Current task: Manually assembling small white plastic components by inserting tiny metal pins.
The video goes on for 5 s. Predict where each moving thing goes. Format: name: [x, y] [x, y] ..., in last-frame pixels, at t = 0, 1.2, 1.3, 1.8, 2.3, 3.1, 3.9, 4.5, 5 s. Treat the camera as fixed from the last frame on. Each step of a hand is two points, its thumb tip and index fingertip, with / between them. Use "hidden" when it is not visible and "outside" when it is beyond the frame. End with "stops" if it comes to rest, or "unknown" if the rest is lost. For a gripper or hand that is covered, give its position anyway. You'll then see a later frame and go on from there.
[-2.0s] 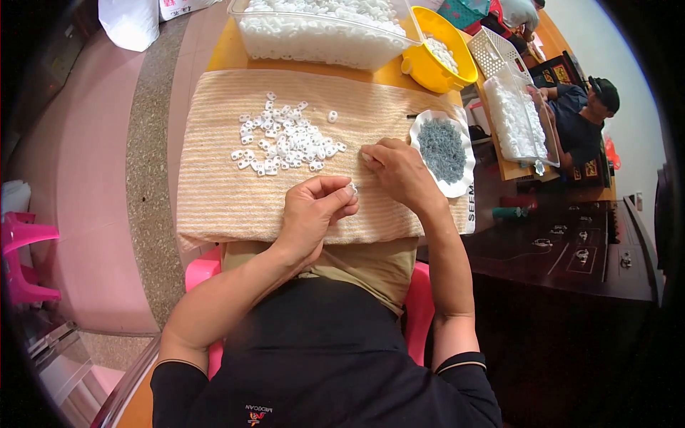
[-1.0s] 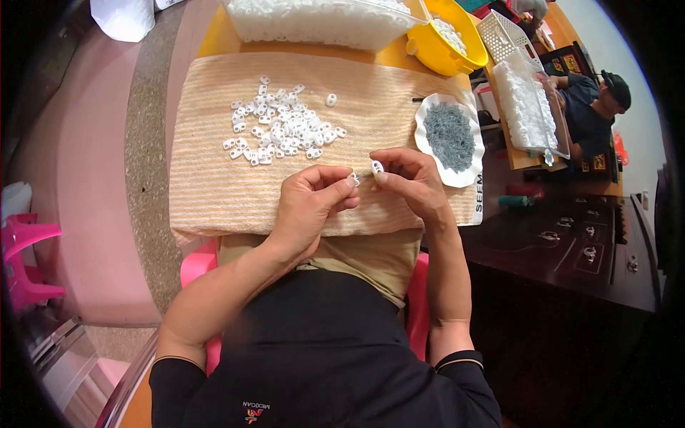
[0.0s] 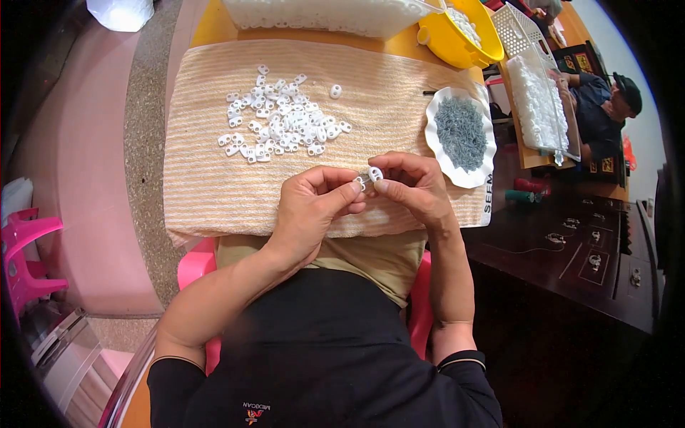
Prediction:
small white plastic base piece: [360, 184] [363, 185] [362, 186] [370, 185] [368, 189] [367, 189] [397, 184] hidden hidden
white plastic cap with holes: [375, 173] [370, 181] [369, 182] [373, 183] [372, 187] [370, 187] [398, 181] hidden hidden
left hand: [357, 184]/[359, 178] [360, 188]/[362, 179] [360, 188]/[361, 180] [363, 187]/[363, 182] [365, 188]/[358, 187] [361, 186]/[355, 191] [366, 186]/[365, 190] [365, 187]/[366, 190] [364, 180]/[363, 184]
right hand: [380, 186]/[371, 164] [376, 192]/[365, 172] [375, 193]/[364, 173] [377, 195]/[367, 172] [375, 199]/[364, 178] [370, 199]/[364, 184] [399, 188]/[395, 174] [476, 92]/[473, 83] [455, 86]/[452, 80]

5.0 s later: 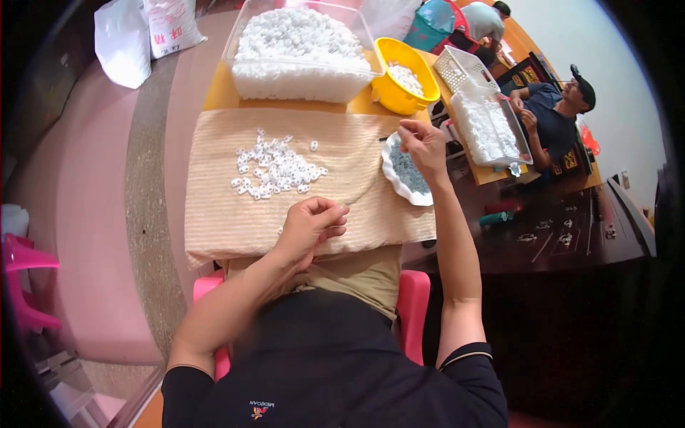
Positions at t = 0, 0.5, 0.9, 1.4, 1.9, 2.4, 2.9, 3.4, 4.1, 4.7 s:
small white plastic base piece: [322, 170] [322, 170] [322, 177] [337, 205] [337, 204] [344, 209] hidden hidden hidden hidden
left hand: [340, 207]/[340, 211] [343, 211]/[342, 215] [341, 210]/[340, 213] [332, 200]/[336, 202] [330, 203]/[330, 201] [334, 205]/[336, 203] [335, 207]/[336, 209] stops
right hand: [400, 129]/[398, 125] [334, 175]/[330, 167] [330, 179]/[330, 173] [341, 202]/[338, 198] [342, 209]/[337, 204] [346, 210]/[341, 203] [370, 202]/[369, 195] [413, 177]/[413, 172] stops

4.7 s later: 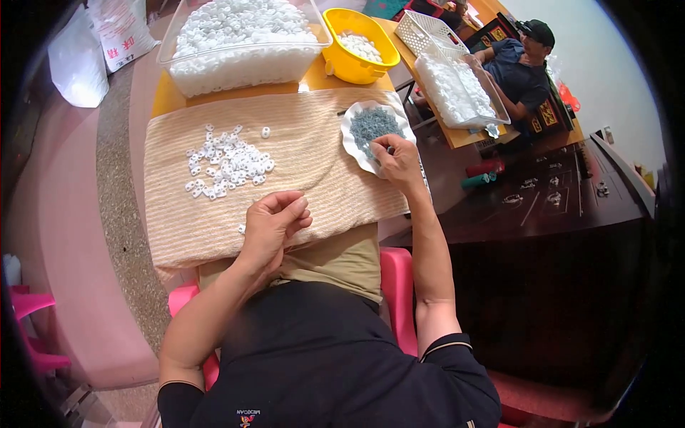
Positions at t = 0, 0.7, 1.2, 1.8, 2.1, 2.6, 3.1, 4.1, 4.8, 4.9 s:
tiny metal pin: [374, 147] [314, 194] [310, 202] [307, 198] [305, 199] [306, 198] [307, 199] hidden hidden hidden
tiny metal pin: hidden hidden hidden hidden hidden hidden hidden [369, 151] [313, 201] [313, 200]
right hand: [376, 146]/[376, 144] [320, 195]/[319, 196] [313, 203]/[313, 204] [315, 201]/[310, 203] [314, 201]/[307, 203] [312, 199]/[310, 209] [312, 201]/[308, 206] [372, 152]/[373, 155] [320, 206]/[314, 201] [319, 205]/[314, 201]

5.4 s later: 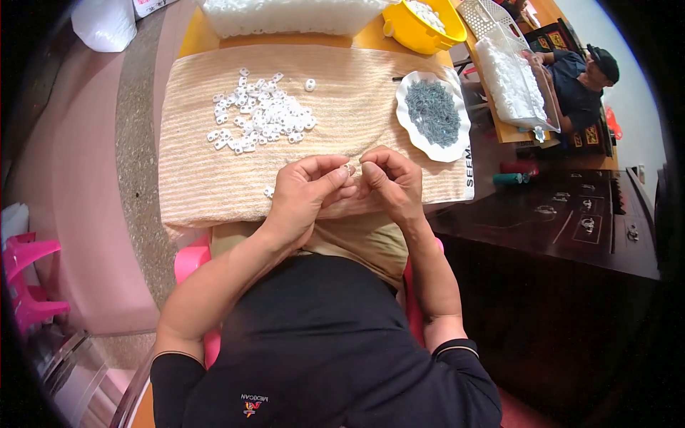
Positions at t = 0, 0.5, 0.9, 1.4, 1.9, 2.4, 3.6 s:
tiny metal pin: [361, 163] [355, 167] [354, 168] stops
right hand: [365, 166]/[360, 165] [362, 168]/[357, 169] [360, 171]/[356, 169] [359, 172]/[356, 174] [354, 174]/[350, 179] [363, 171]/[352, 169] [357, 172]/[353, 182]

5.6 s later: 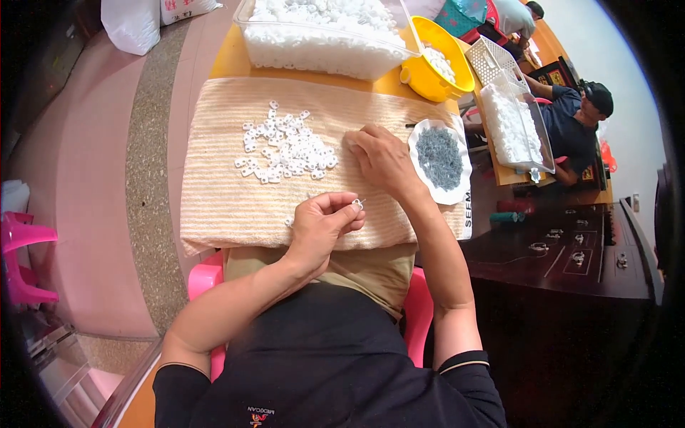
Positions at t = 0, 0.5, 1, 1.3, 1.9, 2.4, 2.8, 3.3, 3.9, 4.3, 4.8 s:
white plastic cap with holes: [348, 137] [369, 148] [382, 185] [381, 190] [380, 189] [375, 193] [371, 195] [371, 195] [370, 197] [366, 201] [368, 203]
right hand: [358, 146]/[352, 139] [372, 156]/[370, 143] [382, 192]/[377, 176] [381, 197]/[375, 182] [381, 191]/[374, 181] [379, 198]/[371, 184] [376, 199]/[368, 188] [376, 199]/[368, 188] [376, 200]/[367, 189] [371, 205]/[364, 194] [372, 210]/[364, 197]

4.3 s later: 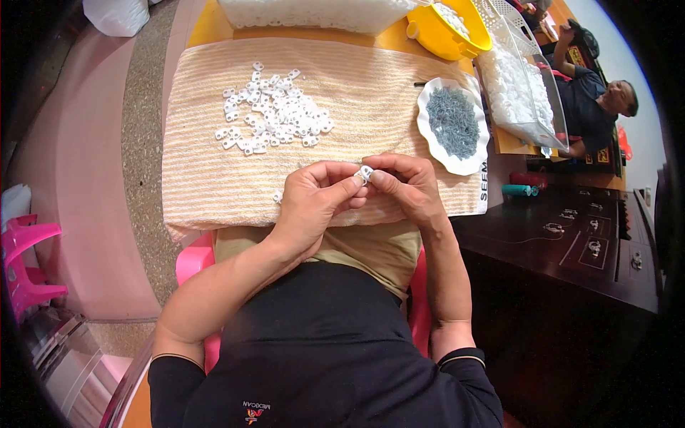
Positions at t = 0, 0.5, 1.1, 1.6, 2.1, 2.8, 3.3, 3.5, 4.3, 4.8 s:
right hand: [373, 176]/[364, 163] [373, 182]/[365, 166] [375, 183]/[366, 168] [380, 185]/[368, 169] [376, 191]/[367, 173] [373, 190]/[366, 177] [470, 41]/[470, 35] [450, 36]/[456, 27] [335, 128]/[336, 115] [345, 128]/[345, 113]

